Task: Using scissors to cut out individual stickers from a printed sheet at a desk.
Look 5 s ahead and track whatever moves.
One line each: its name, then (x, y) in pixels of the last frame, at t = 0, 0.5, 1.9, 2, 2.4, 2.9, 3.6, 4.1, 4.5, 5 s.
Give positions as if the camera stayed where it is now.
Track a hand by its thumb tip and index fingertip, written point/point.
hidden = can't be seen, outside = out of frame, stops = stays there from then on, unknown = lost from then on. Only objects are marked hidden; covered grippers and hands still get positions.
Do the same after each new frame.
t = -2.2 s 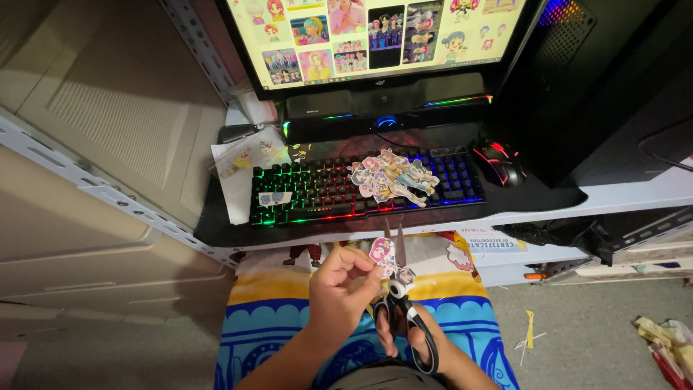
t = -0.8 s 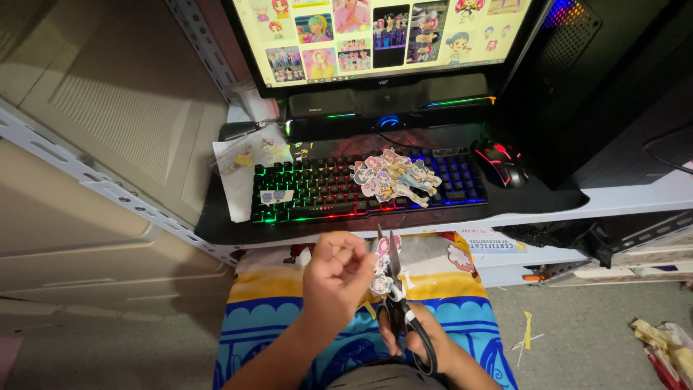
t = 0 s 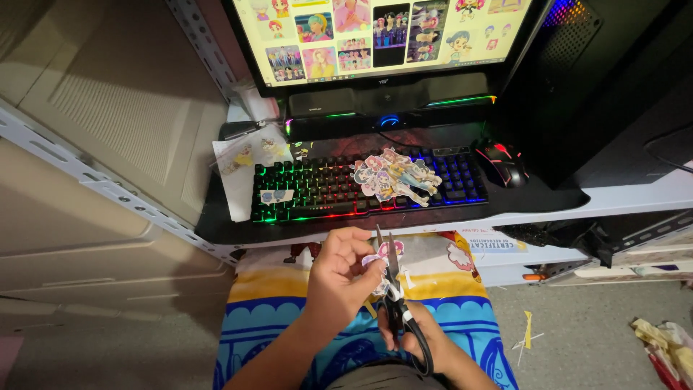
black and white scissors: (394, 292) (395, 295) (375, 299) (374, 297) (372, 296) (375, 296) (373, 298) (376, 299) (373, 300) (377, 295)
pink cartoon character sticker: (383, 260) (383, 266) (369, 277) (369, 276) (365, 275) (367, 278) (367, 278) (375, 282) (374, 285) (378, 278)
left hand: (382, 264)/(370, 239) (382, 265)/(374, 255) (360, 270)/(357, 273) (361, 272)/(356, 278) (357, 271)/(350, 278) (356, 270)/(350, 278) (356, 269)/(350, 281) (361, 269)/(358, 276) (358, 270)/(352, 279) (361, 272)/(355, 283)
right hand: (407, 335)/(390, 339) (411, 332)/(386, 343) (385, 339)/(366, 342) (384, 339)/(367, 339) (383, 337)/(366, 337) (393, 335)/(366, 338) (387, 333)/(365, 337) (389, 335)/(365, 335) (385, 339)/(368, 338) (393, 336)/(369, 335)

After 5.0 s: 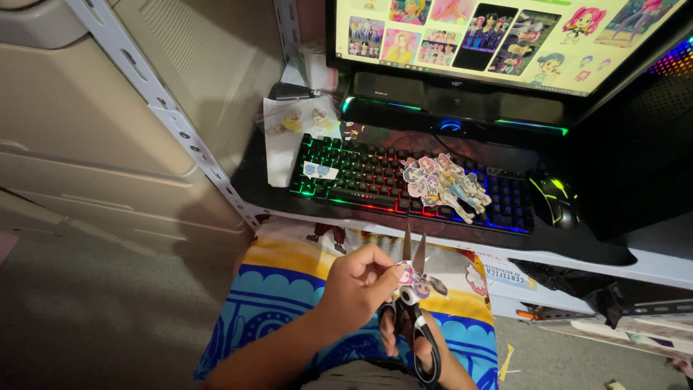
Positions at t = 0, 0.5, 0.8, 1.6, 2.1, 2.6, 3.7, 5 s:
black and white scissors: (409, 297) (409, 296) (410, 296) (412, 299) (443, 291) (431, 274) (413, 309) (415, 310)
pink cartoon character sticker: (417, 281) (421, 271) (422, 268) (428, 273) (412, 275) (388, 304) (395, 289) (403, 291)
left hand: (401, 270)/(392, 279) (408, 277)/(397, 292) (410, 279)/(396, 294) (408, 280)/(394, 292) (388, 272)/(373, 270) (375, 277)/(395, 280) (396, 266)/(402, 265) (406, 266)/(416, 270)
right hand: (425, 344)/(387, 333) (426, 342)/(387, 333) (426, 342)/(387, 333) (422, 342)/(385, 336) (435, 331)/(410, 323) (428, 310)/(397, 305) (410, 358)/(380, 348) (407, 358)/(392, 356)

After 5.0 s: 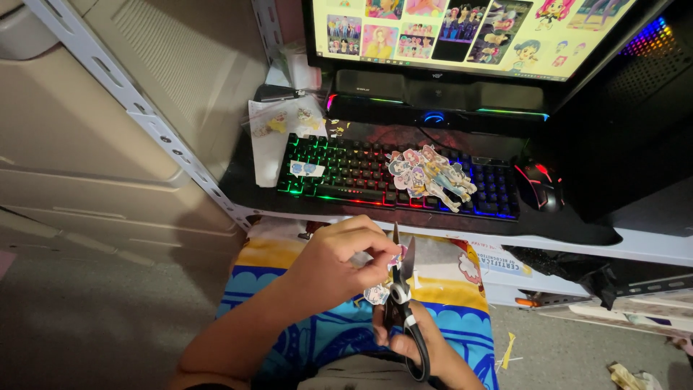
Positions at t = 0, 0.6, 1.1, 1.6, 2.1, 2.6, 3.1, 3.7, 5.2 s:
pink cartoon character sticker: (386, 276) (386, 275) (381, 255) (385, 249) (382, 247) (382, 252) (390, 263) (398, 275) (410, 280)
left hand: (388, 251)/(397, 254) (386, 251)/(396, 253) (393, 249)/(391, 235) (382, 252)/(384, 230) (382, 248)/(384, 232) (384, 253)/(390, 236) (379, 265)/(375, 256) (395, 260)/(385, 258) (393, 265)/(389, 264)
right hand: (392, 341)/(381, 341) (402, 337)/(383, 341) (400, 342)/(382, 339) (401, 335)/(382, 340) (400, 338)/(384, 343) (406, 345)/(380, 336) (412, 333)/(381, 327) (414, 334)/(383, 334) (407, 333)/(377, 331)

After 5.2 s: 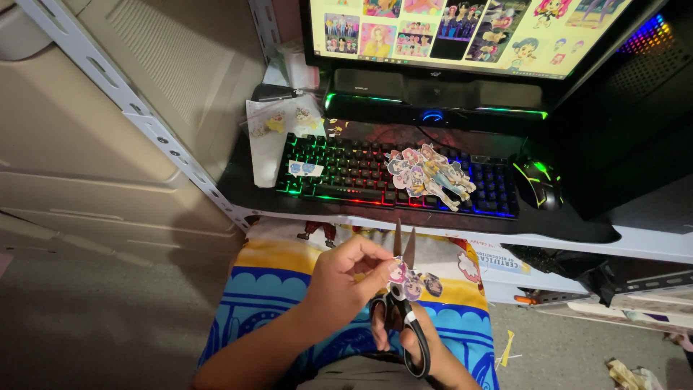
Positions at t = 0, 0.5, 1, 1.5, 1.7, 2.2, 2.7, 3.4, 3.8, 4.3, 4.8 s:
black and white scissors: (400, 295) (402, 297) (466, 261) (452, 254) (453, 255) (451, 255) (468, 253) (502, 313) (577, 325) (626, 330) outside
pink cartoon character sticker: (410, 281) (405, 279) (409, 277) (396, 273) (392, 274) (391, 274) (389, 267) hidden hidden hidden hidden
blue and yellow cartoon pillow: (354, 303) (354, 303) (354, 303) (354, 303) (354, 303) (354, 303) (354, 303) (366, 304) (379, 298) (412, 303) (433, 321)
left hand: (393, 266)/(390, 264) (384, 262)/(385, 259) (386, 276)/(381, 273) (383, 266)/(386, 254) (375, 259)/(384, 255) (387, 269)/(394, 251) (384, 265)/(386, 251) (339, 346)/(362, 307) (329, 276)/(343, 263) (340, 283)/(363, 259) (346, 314)/(361, 290)
right hand: (409, 334)/(378, 332) (403, 329)/(377, 328) (404, 286)/(408, 285) (393, 281)/(397, 284) (392, 280)/(402, 286) (388, 281)/(398, 278) (409, 272)/(418, 269) (481, 322)/(497, 319) (523, 327)/(528, 318) (556, 331)/(567, 327) (613, 361)/(635, 358)

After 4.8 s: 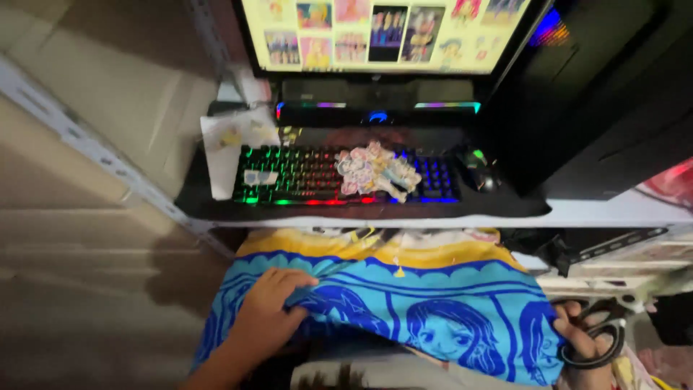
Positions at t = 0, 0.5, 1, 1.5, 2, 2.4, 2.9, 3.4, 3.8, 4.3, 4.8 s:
black and white scissors: (622, 309) (636, 321) (644, 351) (627, 343) (604, 350) (536, 344) (405, 278) (320, 265) (323, 259) (319, 253) (357, 249)
white paper piece with blue stickers: (260, 178) (260, 178) (260, 178) (260, 178) (260, 178) (260, 178) (260, 178) (260, 178) (260, 178) (257, 176) (299, 182)
blue and yellow cartoon pillow: (381, 303) (380, 308) (389, 305) (382, 301) (372, 304) (367, 299) (346, 314) (347, 317) (347, 296) stops
left hand: (304, 309)/(314, 284) (294, 333)/(321, 303) (396, 272)/(424, 250) (424, 250)/(449, 240) (392, 275)/(407, 248) (320, 317)/(340, 266) (285, 363)/(309, 337) (259, 257)/(255, 262) (260, 181)/(251, 170) (260, 186)/(248, 174) (287, 194)/(287, 182)
right hand: (553, 322)/(572, 316) (566, 334)/(584, 322) (558, 364)/(583, 350) (552, 367)/(572, 351) (544, 382)/(557, 358) (520, 377)/(526, 365) (427, 316)/(424, 286) (336, 290)/(319, 288) (332, 285)/(320, 282) (329, 280)/(319, 278) (362, 282)/(343, 269)

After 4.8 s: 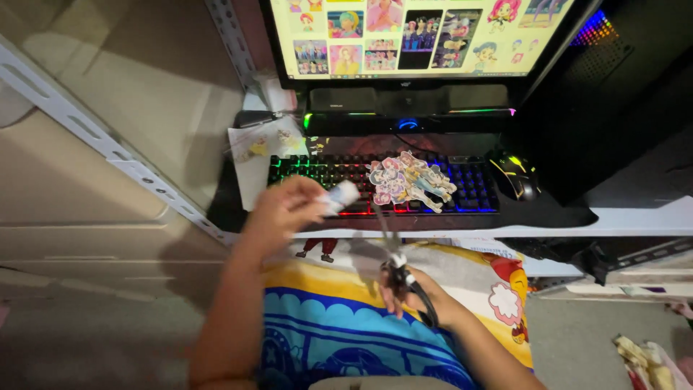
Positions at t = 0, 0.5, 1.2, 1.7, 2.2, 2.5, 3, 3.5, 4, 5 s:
black and white scissors: (398, 265) (426, 298) stops
white paper piece with blue stickers: (338, 197) (414, 263) (419, 262) (420, 262) (414, 263) (414, 262) (412, 261) (410, 260) (411, 260) (417, 270)
left hand: (325, 209)/(325, 197) (403, 268)/(409, 257) (407, 269)/(413, 258) (408, 269)/(414, 259) (409, 271)/(410, 251) (417, 273)/(414, 275) (414, 270)/(405, 279) (412, 267)/(403, 277) (412, 269)/(404, 274) (410, 270)/(399, 293)
right hand: (407, 301)/(382, 286) (440, 350)/(404, 332) (444, 344)/(407, 338) (445, 343)/(403, 333) (443, 340)/(406, 335) stops

